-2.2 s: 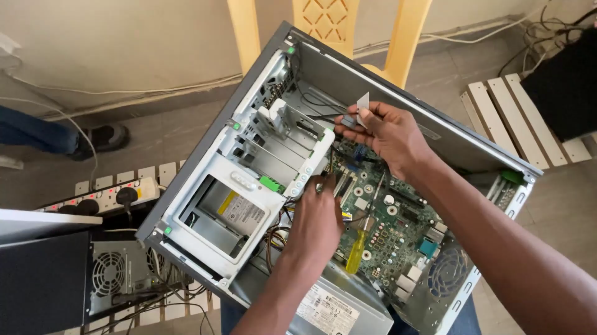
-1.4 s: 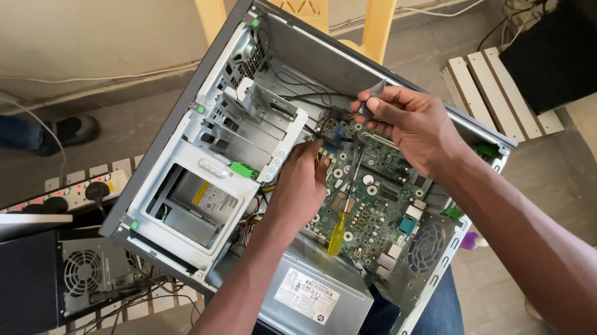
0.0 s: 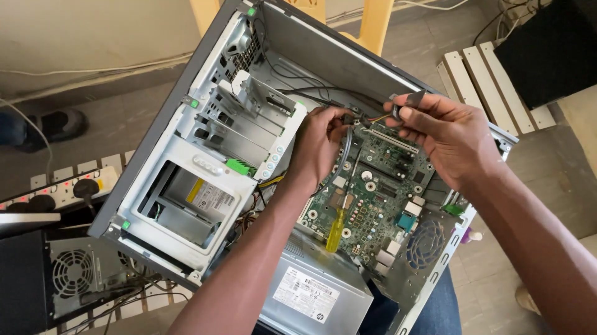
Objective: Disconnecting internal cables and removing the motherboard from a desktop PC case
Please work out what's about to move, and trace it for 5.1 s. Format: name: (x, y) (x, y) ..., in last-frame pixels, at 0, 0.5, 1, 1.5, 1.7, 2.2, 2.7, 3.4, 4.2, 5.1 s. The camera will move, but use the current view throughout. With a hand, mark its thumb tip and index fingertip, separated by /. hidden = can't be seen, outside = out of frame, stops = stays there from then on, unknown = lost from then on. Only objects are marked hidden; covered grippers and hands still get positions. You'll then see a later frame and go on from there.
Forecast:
multicoloured drive power cable with black connector: (375, 119) (376, 120) (372, 114) (354, 115) (347, 109) (308, 83) (284, 69) (308, 132) stops
yellow and blue power cable with white plug: hidden hidden hidden hidden hidden hidden hidden hidden (311, 187) (316, 212)
grey SATA data cable: (343, 154) (345, 152) (367, 168) stops
left hand: (345, 130)/(353, 120) (344, 126)/(351, 120) (329, 175)/(323, 146) (311, 178)/(301, 142) (311, 175)/(300, 148) (318, 160)/(300, 137) (321, 153)/(304, 134) (308, 198)/(311, 165) (303, 205)/(294, 155) (292, 233)/(304, 202)
right hand: (404, 115)/(396, 104) (404, 116)/(397, 104) (396, 106)/(391, 96) (379, 112)/(380, 100) (361, 105)/(361, 91) (311, 69)/(311, 55) (277, 61)/(263, 54) (346, 98)/(335, 93) (333, 215)/(323, 215) (324, 244)/(327, 247)

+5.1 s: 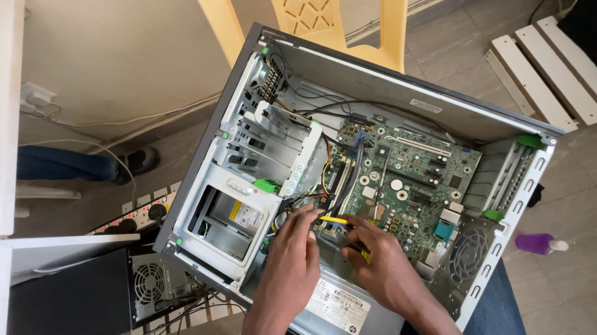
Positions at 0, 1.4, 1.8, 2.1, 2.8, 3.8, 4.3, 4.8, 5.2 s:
yellow and blue power cable with white plug: (333, 221) (336, 220) (334, 205) (305, 209) (317, 251) (335, 199) stops
thin black cable with white tag: hidden (352, 231) (354, 230) (349, 228) (318, 210) (330, 179) hidden hidden hidden
left hand: (310, 241)/(321, 212) (326, 232)/(323, 209) (320, 220)/(318, 199) (302, 231)/(298, 208) (293, 250)/(296, 238) (334, 249)/(335, 232) (349, 227)/(351, 177) (343, 215)/(333, 179) (332, 202)/(323, 180)
right hand: (346, 252)/(348, 255) (373, 234)/(382, 241) (375, 233)/(387, 243) (377, 233)/(390, 237) (337, 205)/(341, 203) (332, 181)/(336, 180) (370, 209)/(357, 211) (351, 215)/(345, 215) (358, 203)/(352, 204)

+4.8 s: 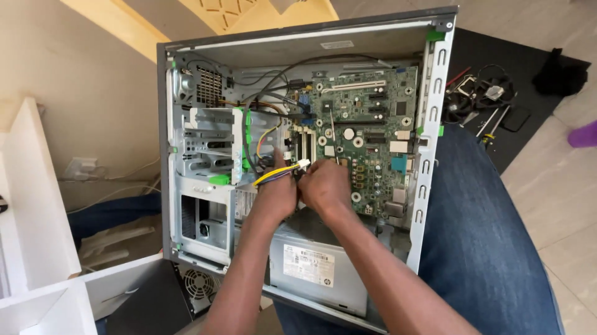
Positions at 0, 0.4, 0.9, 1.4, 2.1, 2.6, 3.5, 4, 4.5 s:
left hand: (289, 184)/(278, 154) (296, 174)/(283, 156) (285, 169)/(275, 155) (294, 172)/(278, 161) (289, 174)/(286, 163) (291, 174)/(281, 161) (303, 180)/(276, 154) (281, 192)/(274, 177) (247, 181)/(244, 172)
right hand: (304, 181)/(302, 183) (308, 167)/(307, 170) (315, 167)/(301, 151) (302, 154)/(299, 147) (303, 155)/(301, 145) (311, 161)/(305, 151) (313, 163)/(308, 155) unknown

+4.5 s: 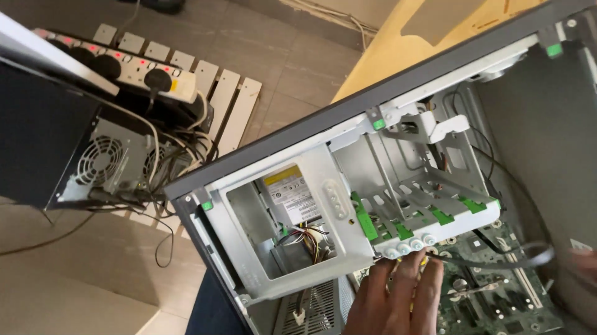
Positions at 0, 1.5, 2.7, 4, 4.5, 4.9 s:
left hand: (432, 284)/(435, 262) (406, 308)/(394, 275) (368, 278)/(364, 237) (413, 258)/(406, 246) (407, 245)/(397, 235) (408, 252)/(400, 242)
right hand: (524, 304)/(520, 278) (428, 217)/(417, 196) (407, 237)/(398, 239) (418, 227)/(420, 234) (411, 231)/(413, 233) (424, 241)/(409, 229)

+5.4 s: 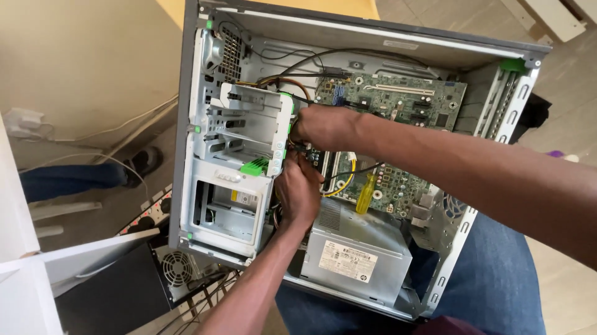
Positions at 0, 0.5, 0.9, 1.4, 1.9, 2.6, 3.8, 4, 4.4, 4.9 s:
left hand: (300, 160)/(307, 160) (308, 160)/(307, 157) (309, 157)/(311, 153) (310, 156)/(308, 153) (310, 157)/(315, 160) (316, 159)/(323, 157) (310, 167)/(308, 148) (310, 172)/(311, 160) (310, 182)/(303, 163) (297, 185)/(287, 161)
right hand: (306, 145)/(323, 147) (309, 148)/(317, 145) (302, 143)/(308, 147) (313, 148)/(317, 146) (306, 142)/(314, 144) (305, 135)/(320, 145) (327, 135)/(326, 135) (331, 134)/(331, 131) (339, 147)/(338, 145) (319, 161)/(319, 151)

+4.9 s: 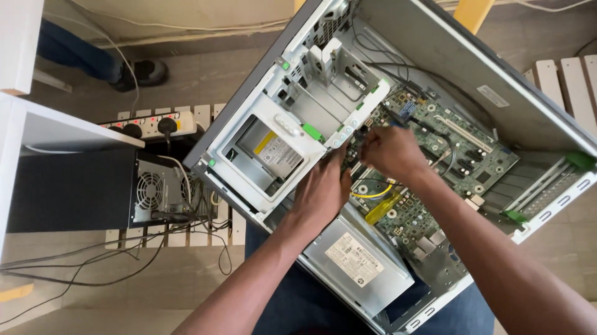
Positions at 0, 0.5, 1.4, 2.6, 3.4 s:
left hand: (349, 174)/(346, 147) (350, 173)/(344, 169) (366, 152)/(362, 143) (328, 181)/(325, 170) (328, 188)/(330, 197)
right hand: (362, 163)/(364, 155) (365, 135)/(361, 130) (363, 140)/(358, 136) (370, 120)/(363, 114) (364, 138)/(367, 135)

